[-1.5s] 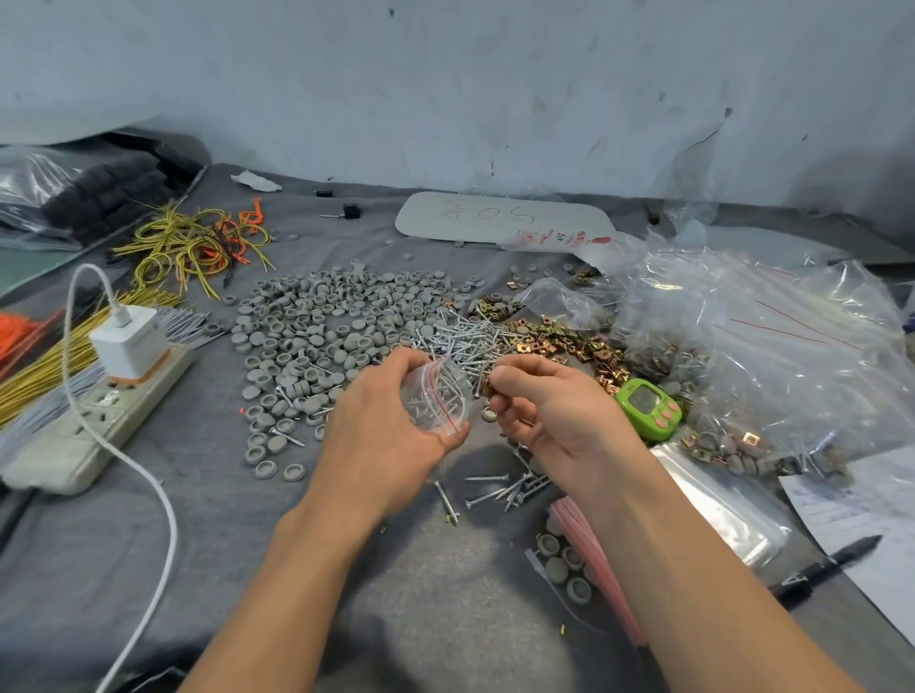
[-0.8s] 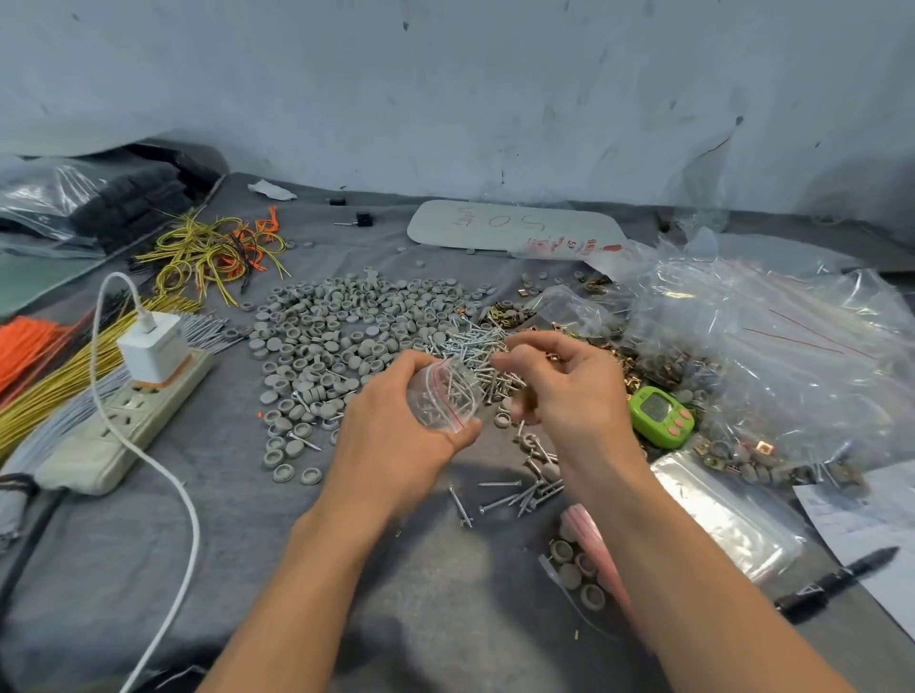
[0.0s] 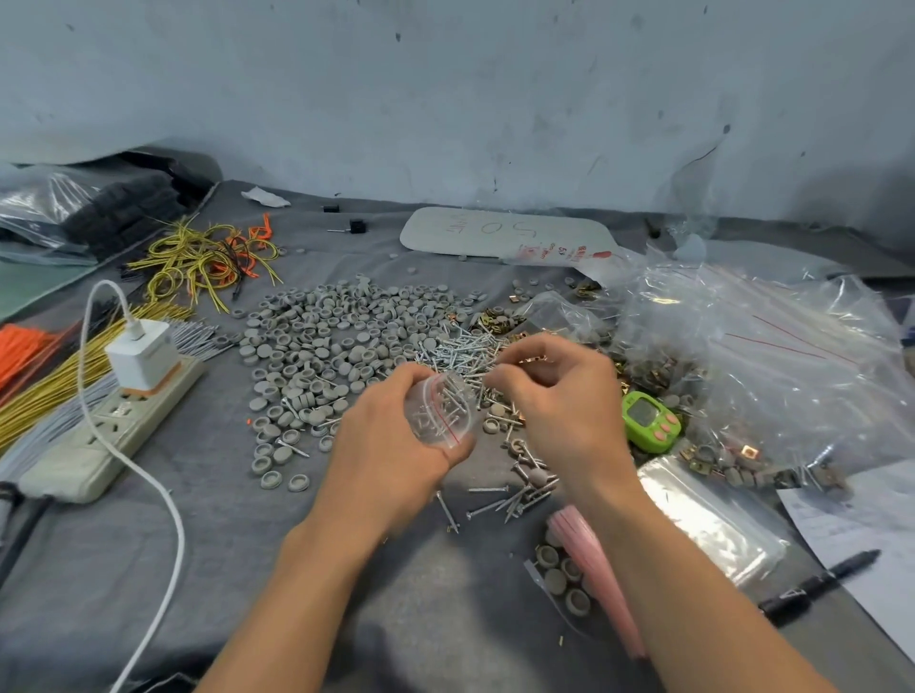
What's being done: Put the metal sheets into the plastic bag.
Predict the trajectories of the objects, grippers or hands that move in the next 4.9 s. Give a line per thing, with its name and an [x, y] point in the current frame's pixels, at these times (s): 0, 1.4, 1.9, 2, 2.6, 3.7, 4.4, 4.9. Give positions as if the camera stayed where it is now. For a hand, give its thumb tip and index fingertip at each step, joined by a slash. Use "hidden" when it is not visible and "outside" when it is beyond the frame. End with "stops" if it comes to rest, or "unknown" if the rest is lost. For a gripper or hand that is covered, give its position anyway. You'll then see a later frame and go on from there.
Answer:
small clear zip bag with screws: [440, 410] [453, 412] [462, 432] [460, 431] [456, 423] [463, 464] [462, 461] [450, 432]
square brass metal sheet: [489, 373] [526, 413] [497, 420] [498, 417] [491, 404] hidden hidden hidden
left hand: [480, 440]/[442, 388] [480, 448]/[454, 360] [512, 432]/[509, 403] [513, 426]/[507, 402] [503, 413]/[505, 398] [492, 540]/[496, 379] [461, 490]/[499, 387] [471, 465]/[476, 399]
right hand: [488, 375]/[491, 370] [533, 415]/[522, 409] [502, 419]/[502, 421] [503, 415]/[501, 417] [498, 407]/[497, 409] [584, 402]/[565, 401] [599, 425]/[595, 443] [457, 419]/[446, 417]

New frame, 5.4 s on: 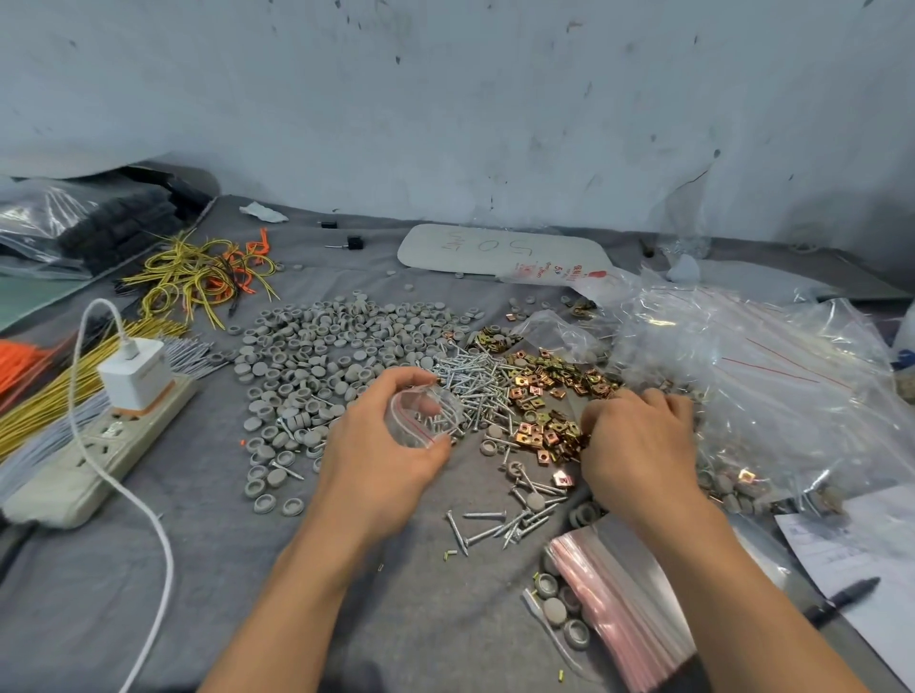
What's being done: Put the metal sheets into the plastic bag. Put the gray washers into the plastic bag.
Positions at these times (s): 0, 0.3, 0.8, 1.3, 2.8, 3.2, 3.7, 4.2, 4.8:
small clear zip bag with screws: [423, 417] [426, 418] [432, 421] [440, 427] [445, 436] [437, 468] [433, 486] [436, 489] [443, 484]
square brass metal sheet: hidden hidden hidden hidden [519, 434] [502, 444] hidden hidden hidden
left hand: [444, 441]/[439, 385] [447, 445]/[440, 385] [453, 449]/[448, 388] [461, 457]/[458, 391] [473, 466]/[466, 394] [347, 409]/[353, 381] [395, 493]/[388, 456] [385, 485]/[388, 479] [402, 467]/[400, 469]
right hand: [587, 444]/[577, 429] [585, 457]/[579, 439] [568, 417]/[548, 421] [583, 459]/[541, 457] [523, 429]/[528, 425] [510, 447]/[491, 439] [489, 478]/[470, 491] [489, 478]/[472, 476] [495, 483]/[473, 477]

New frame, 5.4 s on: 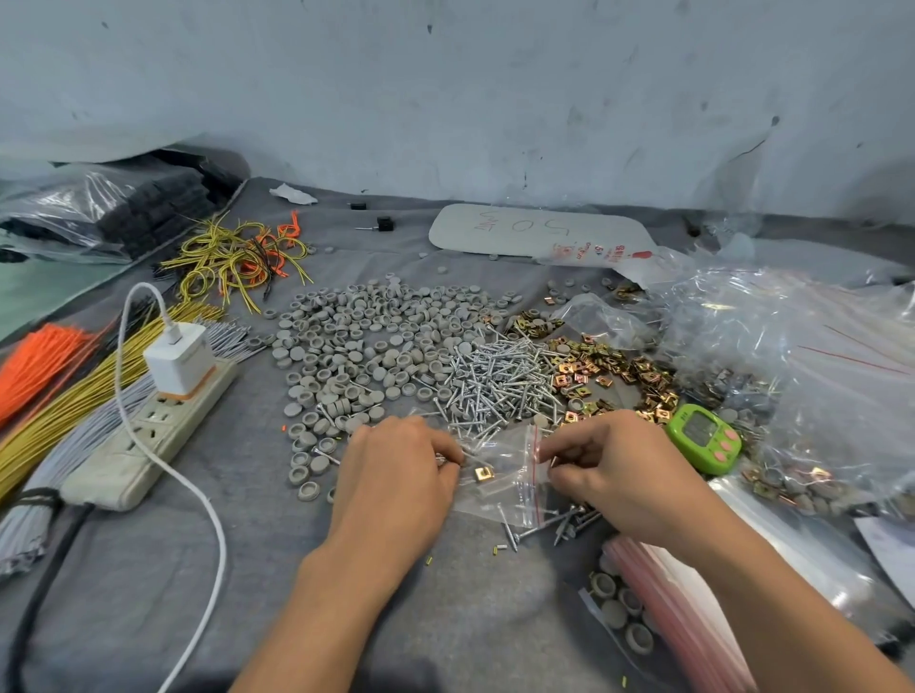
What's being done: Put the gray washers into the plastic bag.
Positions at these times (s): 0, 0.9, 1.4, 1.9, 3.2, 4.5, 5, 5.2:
small clear zip bag with screws: [495, 477] [525, 480] [518, 464] [488, 466] [510, 459] [519, 457] [514, 457] [499, 452]
left hand: [456, 452]/[467, 449] [518, 524]/[553, 391] [535, 515]/[538, 382] [423, 462]/[433, 453] [529, 500]/[533, 417] [517, 480]/[516, 390] [533, 489]/[525, 386] [510, 477]/[506, 383]
right hand: [548, 470]/[533, 470] [552, 461]/[548, 467] [529, 464]/[530, 480] [529, 466]/[536, 486] [510, 451]/[496, 461] [604, 429]/[601, 449] [538, 449]/[520, 447] [523, 446]/[517, 443]

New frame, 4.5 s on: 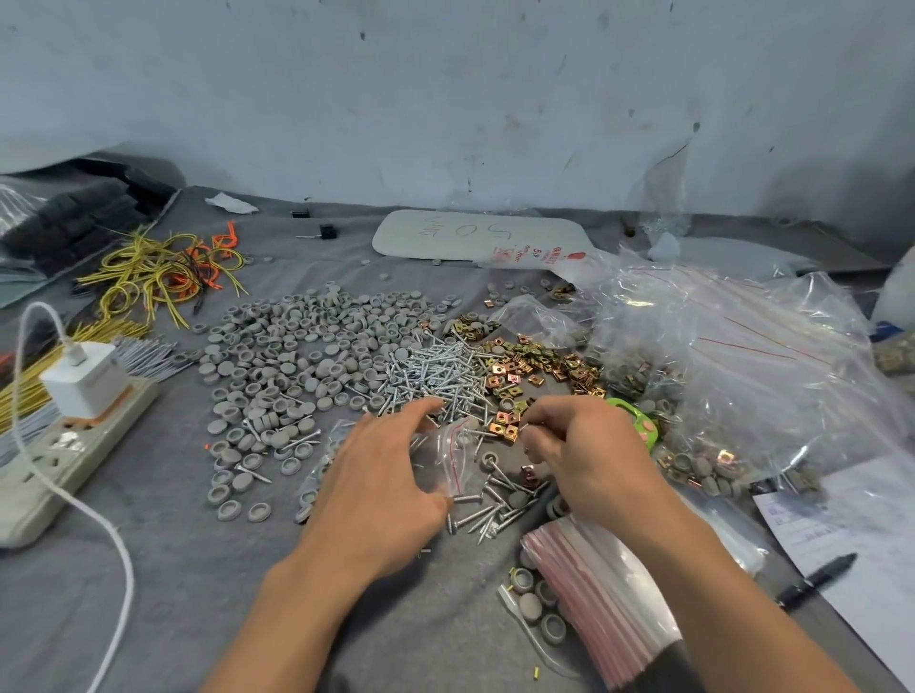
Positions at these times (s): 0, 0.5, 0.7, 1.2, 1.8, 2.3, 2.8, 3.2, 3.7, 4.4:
small clear zip bag with screws: [446, 460] [438, 461] [424, 456] [399, 458] [409, 471] [411, 474] [421, 469] [423, 470] [431, 466] [434, 464]
left hand: [445, 484]/[441, 394] [459, 491]/[448, 390] [436, 480]/[428, 388] [397, 507]/[402, 384] [332, 438]/[346, 436] [346, 456]/[374, 450] [360, 476]/[396, 425] [354, 478]/[390, 403] [363, 477]/[413, 425] [407, 464]/[425, 403]
right hand: [528, 427]/[524, 447] [463, 451]/[441, 451] [449, 449]/[441, 447] [442, 434]/[426, 445] [524, 428]/[509, 428] [513, 420]/[509, 433] [501, 432]/[474, 435] [502, 431]/[477, 431] [513, 422]/[495, 409] [517, 399]/[508, 427]

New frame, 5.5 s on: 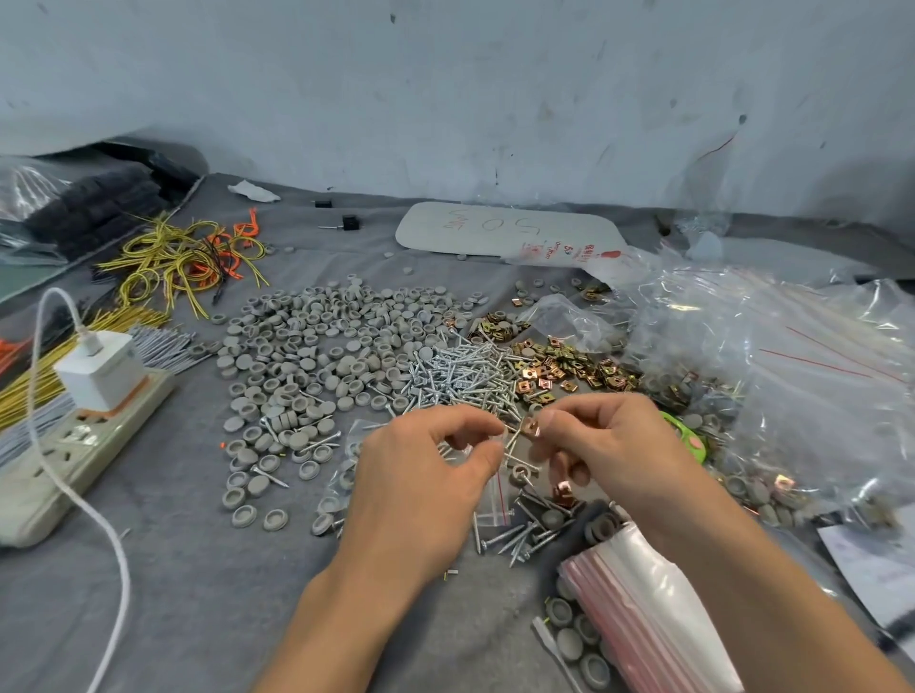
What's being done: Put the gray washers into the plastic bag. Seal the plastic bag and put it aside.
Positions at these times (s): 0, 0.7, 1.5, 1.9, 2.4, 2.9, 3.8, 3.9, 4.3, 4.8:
small clear zip bag with screws: [486, 483] [461, 478] [464, 467] [450, 458] [427, 417] [438, 414] [521, 495] [511, 496] [509, 502] [460, 451]
left hand: [503, 442]/[508, 422] [438, 435]/[446, 415] [500, 509]/[491, 387] [460, 482]/[463, 384] [397, 366]/[413, 358] [388, 361]/[384, 361] [485, 453]/[515, 431] [389, 419]/[422, 393] [423, 470]/[460, 466] [460, 398]/[458, 377]
right hand: [540, 414]/[524, 429] [551, 416]/[540, 428] [483, 460]/[478, 467] [470, 442]/[453, 420] [466, 380]/[463, 379] [479, 362]/[478, 361] [516, 424]/[514, 423] [528, 425]/[524, 424] [551, 464]/[530, 442] [494, 395]/[494, 385]

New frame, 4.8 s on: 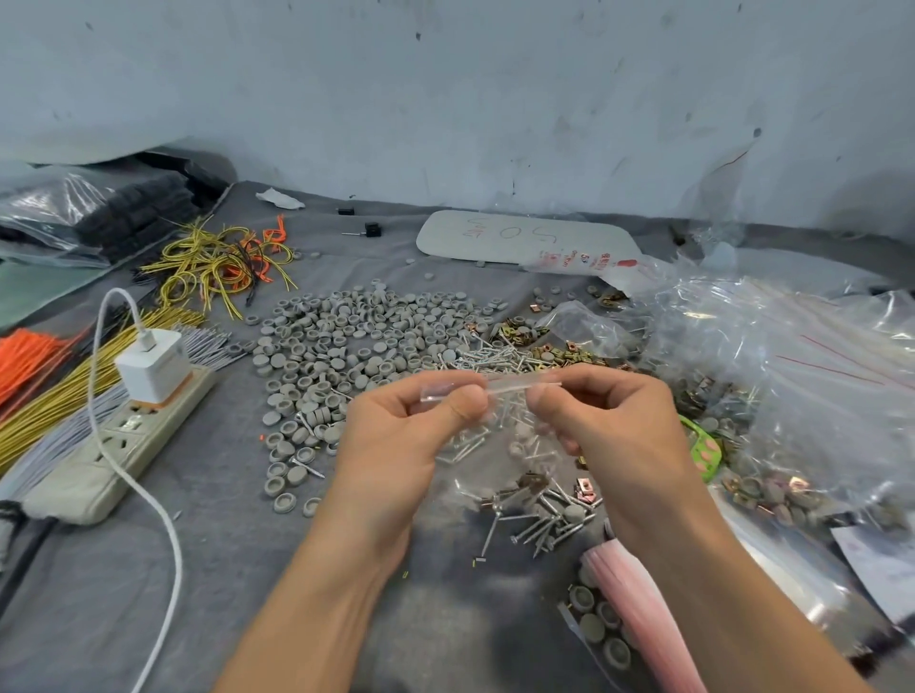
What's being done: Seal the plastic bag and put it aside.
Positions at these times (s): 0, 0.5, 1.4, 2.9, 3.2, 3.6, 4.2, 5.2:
small clear zip bag with screws: [493, 443] [496, 455] [497, 465] [494, 469] [506, 450] [512, 454] [514, 451] [576, 473]
left hand: [497, 393]/[492, 375] [488, 411]/[476, 396] [505, 422]/[501, 410] [474, 383]/[481, 415] [484, 391]/[491, 393] [486, 390]/[490, 399] [485, 395]/[492, 418] [598, 420]/[593, 398]
right hand: [523, 394]/[525, 383] [522, 409]/[531, 410] [506, 413]/[507, 417] [496, 421]/[507, 434] [527, 402]/[538, 415] [536, 404]/[548, 421] [538, 402]/[536, 415] [587, 415]/[589, 411]

